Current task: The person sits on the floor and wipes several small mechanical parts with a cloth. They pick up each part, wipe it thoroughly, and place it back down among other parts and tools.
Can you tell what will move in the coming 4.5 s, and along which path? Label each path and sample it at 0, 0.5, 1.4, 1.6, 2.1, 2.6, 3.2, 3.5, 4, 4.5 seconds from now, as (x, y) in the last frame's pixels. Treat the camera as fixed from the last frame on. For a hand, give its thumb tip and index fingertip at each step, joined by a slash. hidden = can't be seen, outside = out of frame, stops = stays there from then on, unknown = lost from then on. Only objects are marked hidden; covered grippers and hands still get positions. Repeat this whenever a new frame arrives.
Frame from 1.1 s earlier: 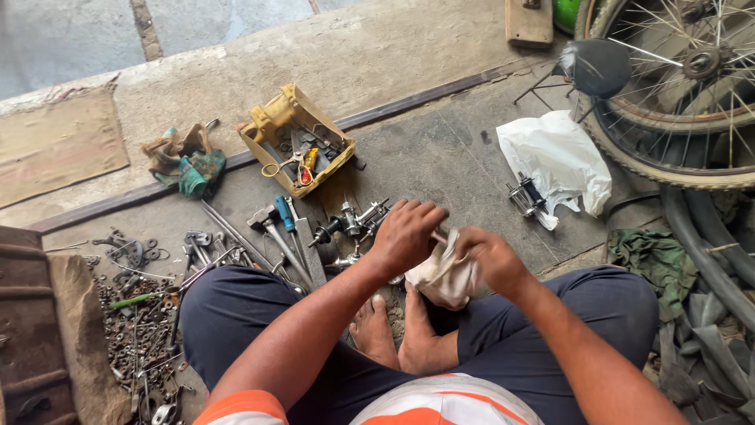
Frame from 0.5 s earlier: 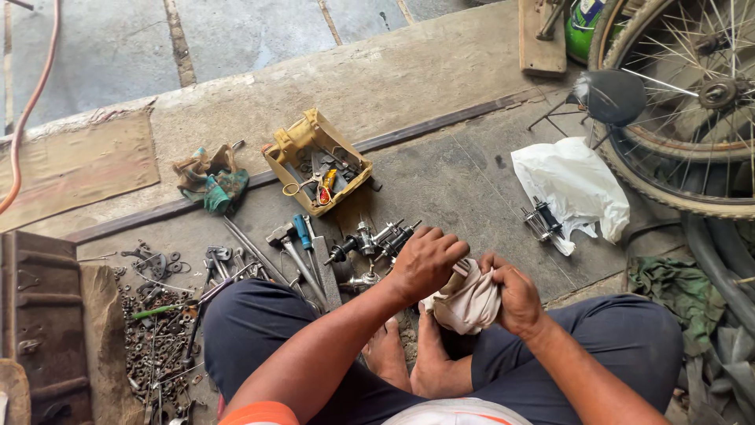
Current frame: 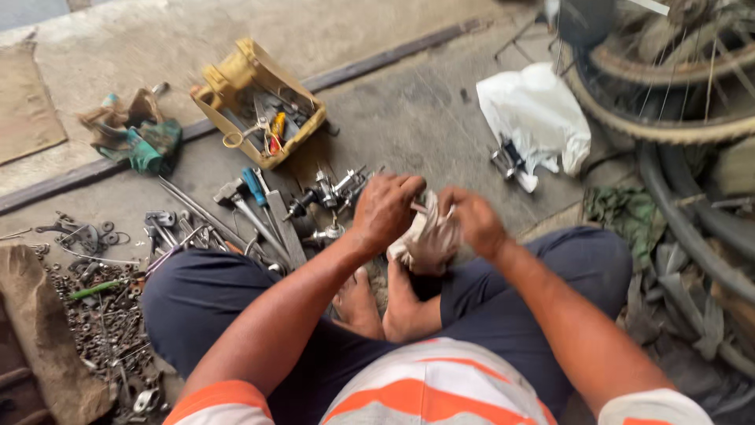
silver bicycle wheel hub: (416, 207) (388, 168) (409, 200) (403, 185) (417, 192) (413, 191) (411, 198) (416, 213) (401, 216) (413, 209)
off-white wiping cloth: (427, 240) (483, 212) (423, 225) (434, 229) (435, 170) (439, 190) (431, 185) (420, 193) (414, 192) (440, 217)
left hand: (412, 206)/(416, 196) (388, 182)/(379, 169) (397, 195)/(399, 185) (399, 190)/(393, 177) (428, 221)/(424, 210) (413, 203)/(401, 199) (415, 221)/(404, 218) (410, 223)/(406, 208) (410, 233)/(403, 220) (404, 223)/(397, 209)
right hand: (452, 215)/(445, 218) (544, 182)/(527, 188) (439, 203)/(437, 195) (470, 180)/(455, 182) (424, 201)/(435, 176) (431, 197)/(441, 190) (452, 202)/(442, 187) (433, 216)/(431, 195) (422, 222)/(416, 204) (464, 184)/(462, 182)

